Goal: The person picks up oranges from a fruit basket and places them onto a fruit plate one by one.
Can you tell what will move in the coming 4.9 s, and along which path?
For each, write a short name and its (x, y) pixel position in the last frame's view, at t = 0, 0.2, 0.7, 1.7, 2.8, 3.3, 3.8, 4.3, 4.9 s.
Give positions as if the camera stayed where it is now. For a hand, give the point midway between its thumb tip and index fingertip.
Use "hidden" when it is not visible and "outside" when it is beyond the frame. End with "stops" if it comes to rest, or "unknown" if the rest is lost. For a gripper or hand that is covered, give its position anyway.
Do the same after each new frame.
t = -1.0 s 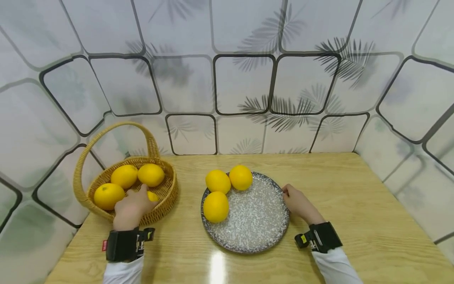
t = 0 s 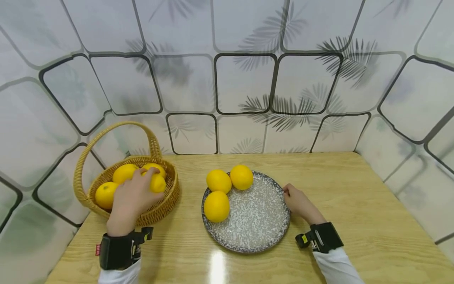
large orange: (154, 184) (161, 179) (191, 182) (243, 213) (246, 225) (245, 224) (244, 224) (245, 227) (248, 223)
left hand: (162, 182) (168, 177) (199, 181) (251, 218) (255, 229) (253, 229) (253, 227) (252, 229) (255, 224)

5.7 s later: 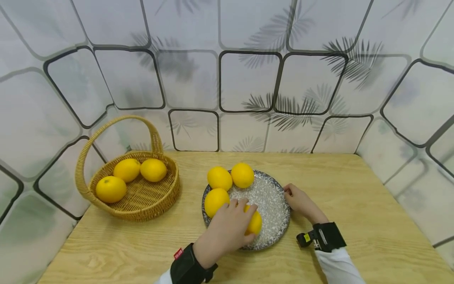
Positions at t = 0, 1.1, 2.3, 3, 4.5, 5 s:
orange: (153, 170) (153, 170) (155, 170) (161, 176) (163, 172) (171, 164)
left hand: (256, 220) (229, 189) (161, 162) (165, 169) (170, 164) (175, 160)

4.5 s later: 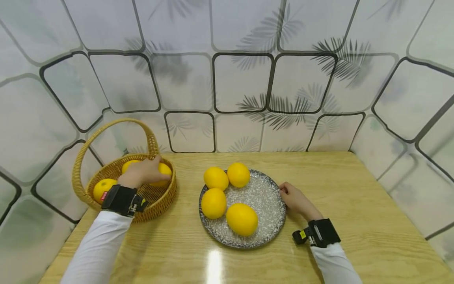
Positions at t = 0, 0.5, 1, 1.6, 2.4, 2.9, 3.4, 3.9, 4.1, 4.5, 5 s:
orange: (160, 174) (167, 165) (186, 162) (211, 166) (238, 180) (238, 191) stops
left hand: (167, 165) (171, 161) (190, 159) (216, 165) (241, 181) (242, 188) (244, 193) (244, 195) (243, 195) (242, 192) (243, 191)

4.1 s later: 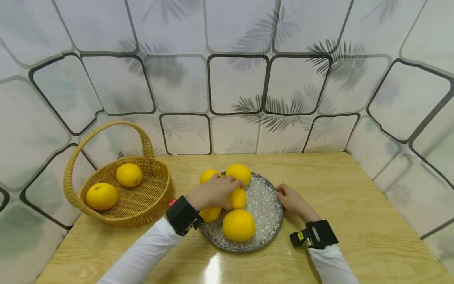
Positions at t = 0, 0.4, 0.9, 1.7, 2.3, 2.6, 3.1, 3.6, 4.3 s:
left hand: (240, 197) (239, 194) (239, 193) (237, 190) (214, 175) (197, 166) (173, 160) (150, 156) (139, 166)

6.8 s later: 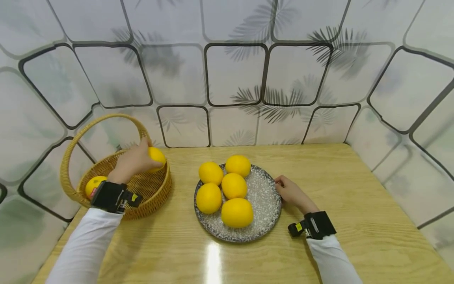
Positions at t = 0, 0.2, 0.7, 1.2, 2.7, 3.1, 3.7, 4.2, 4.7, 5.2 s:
orange: (154, 159) (158, 157) (172, 154) (187, 153) (239, 162) (250, 166) (259, 174) (258, 178) (258, 186) (258, 187)
left hand: (157, 155) (162, 153) (174, 151) (189, 151) (239, 160) (253, 164) (263, 173) (263, 177) (264, 185) (263, 185)

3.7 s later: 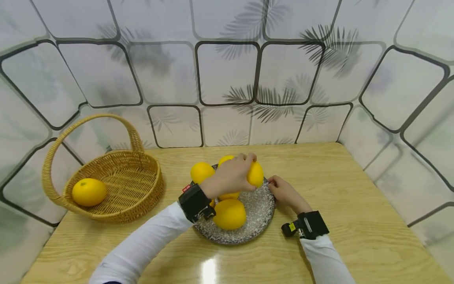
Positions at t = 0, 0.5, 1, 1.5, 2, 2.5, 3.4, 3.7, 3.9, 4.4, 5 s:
orange: (252, 174) (251, 179) (251, 186) stops
left hand: (256, 174) (256, 178) (257, 185) stops

